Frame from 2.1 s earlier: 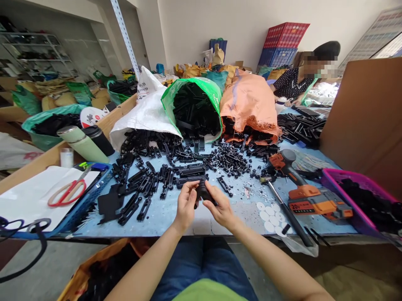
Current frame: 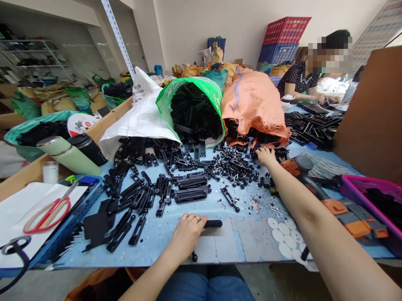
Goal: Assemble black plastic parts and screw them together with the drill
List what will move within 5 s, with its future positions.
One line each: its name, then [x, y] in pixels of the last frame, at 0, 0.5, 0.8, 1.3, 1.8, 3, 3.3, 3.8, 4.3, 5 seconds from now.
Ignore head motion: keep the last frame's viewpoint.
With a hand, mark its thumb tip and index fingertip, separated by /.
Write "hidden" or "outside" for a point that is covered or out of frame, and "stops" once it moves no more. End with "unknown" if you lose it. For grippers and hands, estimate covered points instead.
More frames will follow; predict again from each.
black plastic flat housing: [207, 224] [196, 229] [192, 234] [215, 233] [215, 233] [208, 233] [219, 227] outside [192, 210] [188, 200]
black plastic link arm: [193, 252] [190, 256] [193, 254] [197, 252] [197, 252] [198, 252] [213, 247] hidden hidden hidden
black plastic forked bar: hidden [229, 240] [225, 235] [236, 235] [245, 233] [240, 233] [237, 229] hidden hidden hidden
left hand: [202, 227]/[208, 218] [218, 236]/[218, 223] [220, 251]/[215, 231] [234, 221]/[231, 205] [235, 179]/[233, 177] [196, 242]/[202, 227] [223, 239]/[219, 225] outside [198, 220]/[198, 205] [161, 183]/[158, 184]
right hand: [258, 154]/[255, 152] [230, 251]/[229, 242] [226, 246]/[228, 238] [239, 247]/[237, 236] [252, 184]/[250, 181] [231, 243]/[227, 232] [238, 238]/[248, 233] [253, 275]/[215, 264] [205, 159]/[206, 155] [202, 153]/[204, 149]

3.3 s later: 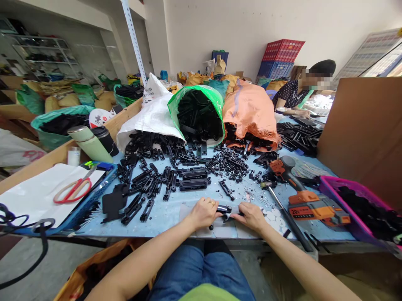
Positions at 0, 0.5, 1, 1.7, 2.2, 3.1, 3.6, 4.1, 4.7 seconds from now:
black plastic flat housing: [217, 208] [226, 255] [194, 195] [191, 187] stops
black plastic flat housing: hidden hidden hidden [205, 147] [217, 210] [220, 213] [216, 208] [210, 214] [202, 213]
black plastic link arm: hidden hidden hidden [169, 173] [192, 212] [204, 203] [209, 203] hidden hidden
black plastic forked bar: hidden hidden hidden hidden hidden hidden hidden [247, 147] [234, 170]
left hand: [220, 215]/[217, 206] [207, 241]/[224, 242] [199, 202]/[200, 190] [168, 172]/[165, 173] [183, 225]/[194, 218] [206, 203]/[209, 193] [207, 202]/[210, 189] [203, 210]/[215, 207] [216, 216]/[219, 208]
right hand: [232, 215]/[240, 214] [242, 221]/[216, 220] [207, 154]/[207, 151] [204, 150]/[206, 147] [230, 204]/[223, 197] [218, 199]/[212, 187] [213, 207]/[210, 191] [245, 153]/[241, 150] [236, 176]/[234, 170]

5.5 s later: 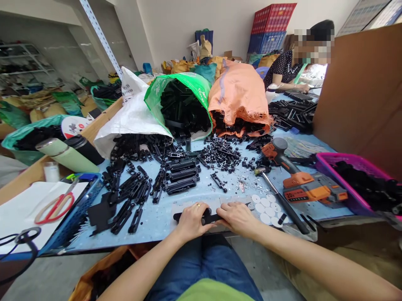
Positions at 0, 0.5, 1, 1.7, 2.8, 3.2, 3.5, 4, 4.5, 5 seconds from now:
black plastic flat housing: [190, 216] [207, 207] [207, 207] [206, 206] [211, 246] [194, 211] [183, 192] [180, 191] stops
black plastic forked bar: [221, 216] [231, 214] [238, 213] [228, 212] [235, 248] hidden hidden hidden hidden hidden
black plastic flat housing: hidden hidden hidden hidden hidden hidden hidden [189, 137] [213, 203] [206, 212]
black plastic link arm: hidden hidden hidden hidden hidden hidden hidden [127, 165] [188, 198] [187, 202]
left hand: [218, 227]/[210, 211] [217, 166]/[218, 168] [186, 196]/[189, 198] [194, 208]/[197, 201] [194, 230]/[202, 235] [195, 228]/[195, 203] [183, 196]/[186, 187] [143, 162]/[140, 163] [190, 205]/[191, 200] [190, 205]/[192, 194]
right hand: [218, 221]/[223, 215] [232, 200]/[232, 196] [234, 175]/[232, 173] [222, 203]/[222, 208] [228, 226]/[224, 233] [191, 180]/[191, 173] [185, 148]/[187, 148] [188, 140]/[191, 137] [215, 208]/[216, 193] [201, 198]/[196, 188]

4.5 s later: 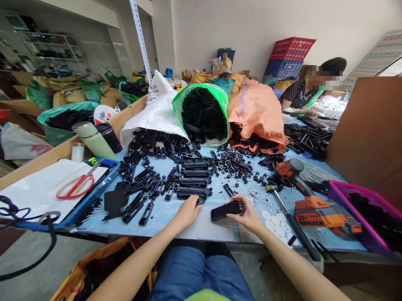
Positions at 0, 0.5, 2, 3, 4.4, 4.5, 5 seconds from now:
black plastic flat housing: [227, 210] [220, 217] [231, 225] [252, 212] [245, 207] [239, 206] [229, 207]
black plastic link arm: [200, 201] [204, 204] [216, 218] [191, 210] hidden hidden hidden
black plastic link arm: hidden hidden hidden hidden hidden [172, 197] [181, 187]
left hand: [202, 208]/[202, 203] [207, 207]/[208, 197] [221, 225]/[219, 206] [188, 211]/[185, 213] [193, 208]/[191, 200] [178, 198]/[175, 193] [186, 187]/[183, 181]
right hand: [230, 215]/[230, 201] [217, 202]/[211, 192] [221, 201]/[217, 200] [238, 224]/[235, 200] [250, 212]/[245, 202] [242, 214]/[238, 203] [229, 196]/[223, 191]

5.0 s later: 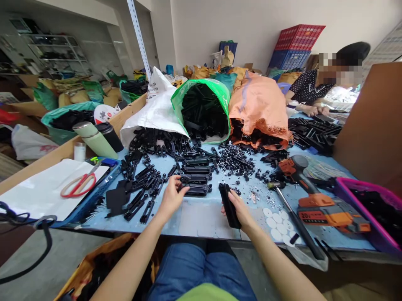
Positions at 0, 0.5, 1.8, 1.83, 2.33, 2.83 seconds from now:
black plastic flat housing: [229, 206] [229, 216] [238, 224] [238, 225] [238, 233] [216, 233]
black plastic link arm: [180, 186] [210, 205] [218, 213] [218, 213] [218, 219] [207, 224]
left hand: [185, 186]/[183, 180] [212, 207]/[215, 196] [217, 220]/[222, 204] [217, 219]/[222, 203] [217, 226]/[222, 208] [204, 230]/[205, 207]
right hand: [229, 195]/[223, 190] [223, 207]/[217, 193] [228, 220]/[221, 197] [228, 219]/[222, 197] [229, 224]/[225, 198] [217, 234]/[217, 205]

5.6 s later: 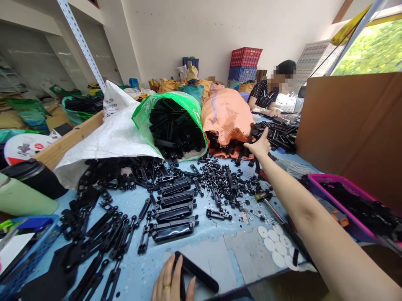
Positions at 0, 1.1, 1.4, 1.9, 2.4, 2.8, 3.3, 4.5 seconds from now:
black plastic flat housing: [197, 272] [193, 283] [193, 283] [193, 290] [210, 276] [210, 276] [210, 276] [204, 284]
black plastic link arm: [182, 284] hidden hidden hidden [201, 285] [201, 285] [201, 285] hidden
bunch of black plastic bars: [256, 135] [224, 187] [226, 180] stops
black plastic forked bar: hidden [227, 204] [231, 282] [229, 275] [233, 263] [239, 264] [245, 264] [232, 268]
left hand: [186, 273]/[181, 253] [208, 270]/[210, 254] [209, 269]/[213, 254] [219, 287]/[210, 261] [220, 235]/[217, 222] [213, 189]/[213, 188] [187, 238]/[183, 230] [228, 282]/[220, 254]
right hand: [245, 145]/[270, 130] [235, 212]/[236, 204] [234, 289]/[235, 277] [230, 278]/[229, 267] [236, 270]/[233, 257] [240, 273]/[236, 260] [246, 198]/[244, 192] [222, 258]/[227, 256]

